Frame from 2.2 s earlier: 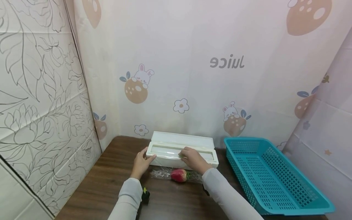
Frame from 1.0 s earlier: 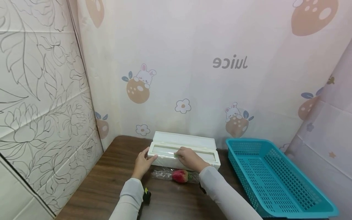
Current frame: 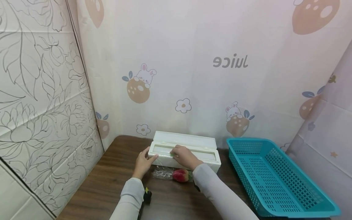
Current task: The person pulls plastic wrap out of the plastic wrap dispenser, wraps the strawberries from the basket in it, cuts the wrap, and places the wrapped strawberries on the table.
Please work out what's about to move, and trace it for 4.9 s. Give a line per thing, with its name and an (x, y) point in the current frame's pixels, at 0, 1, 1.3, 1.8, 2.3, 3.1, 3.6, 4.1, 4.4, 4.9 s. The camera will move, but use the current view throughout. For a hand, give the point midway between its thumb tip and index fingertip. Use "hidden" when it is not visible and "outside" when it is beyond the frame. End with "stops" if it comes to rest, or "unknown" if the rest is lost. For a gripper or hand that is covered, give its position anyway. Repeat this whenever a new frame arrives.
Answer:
green slide cutter of the wrap dispenser: (172, 154) (167, 153) (166, 154) (163, 154) (160, 153) (155, 152) (153, 152) stops
right hand: (176, 157) (172, 155) (171, 154) (168, 154) (165, 154) (159, 153) (158, 153) (155, 151) (155, 152) (167, 153)

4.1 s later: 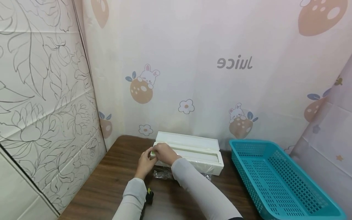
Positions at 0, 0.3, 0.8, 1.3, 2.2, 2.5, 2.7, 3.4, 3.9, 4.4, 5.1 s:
red strawberry: (181, 176) (181, 176) (181, 176) (181, 176) (181, 176) (181, 178) (182, 178) (181, 176) (181, 182) (182, 191) (184, 190)
sheet of clear plastic wrap: (163, 174) (163, 174) (163, 174) (163, 174) (179, 171) (179, 174) (181, 173) (180, 172) (182, 176) (182, 188) (183, 186)
left hand: (160, 153) (160, 153) (160, 153) (160, 150) (177, 169) (184, 175) (185, 173) (186, 176) (186, 181) (187, 186) (189, 190)
right hand: (158, 152) (158, 152) (170, 153) (185, 154) (196, 170) (192, 177) (191, 177) (188, 176) (189, 182) (189, 185) (190, 185)

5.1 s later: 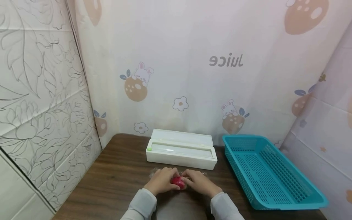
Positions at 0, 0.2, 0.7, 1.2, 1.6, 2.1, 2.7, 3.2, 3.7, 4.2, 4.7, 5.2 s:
red strawberry: (179, 183) (178, 182) (180, 182) (181, 183) (181, 182) (180, 182) (180, 182) (181, 183) (182, 183) (180, 183) (184, 173) (184, 165)
sheet of clear plastic wrap: (179, 181) (178, 181) (180, 180) (181, 181) (181, 182) (180, 181) (180, 182) (180, 183) (182, 183) (180, 183) (184, 173) (185, 165)
left hand: (185, 185) (185, 184) (185, 183) (184, 184) (184, 180) (184, 186) (184, 185) (184, 185) (185, 187) (185, 187) (187, 176) (187, 167)
right hand: (186, 179) (186, 179) (187, 184) (187, 184) (187, 183) (187, 182) (186, 181) (187, 181) (187, 180) (189, 183) (195, 172) (200, 167)

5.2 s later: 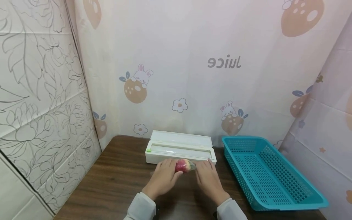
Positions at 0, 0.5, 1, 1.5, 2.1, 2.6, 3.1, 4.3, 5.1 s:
left hand: (186, 168) (186, 164) (189, 163) (191, 163) (191, 163) (187, 161) (190, 162) (189, 162) (184, 158)
right hand: (199, 167) (197, 167) (194, 169) (190, 177) (187, 180) (197, 160) (192, 162) (195, 159) (197, 157)

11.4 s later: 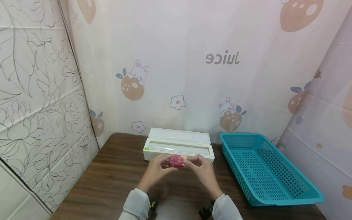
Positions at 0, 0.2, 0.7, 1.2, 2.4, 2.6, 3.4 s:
red strawberry: (178, 161) (178, 162) (179, 162) (179, 165) (181, 173) (182, 174) (180, 188)
sheet of clear plastic wrap: (178, 161) (178, 162) (179, 162) (179, 165) (181, 173) (182, 174) (180, 188)
left hand: (182, 163) (182, 163) (182, 164) (182, 167) (183, 174) (182, 176) (179, 190)
right hand: (192, 160) (192, 158) (190, 159) (189, 167) (189, 174) (190, 176) (187, 189)

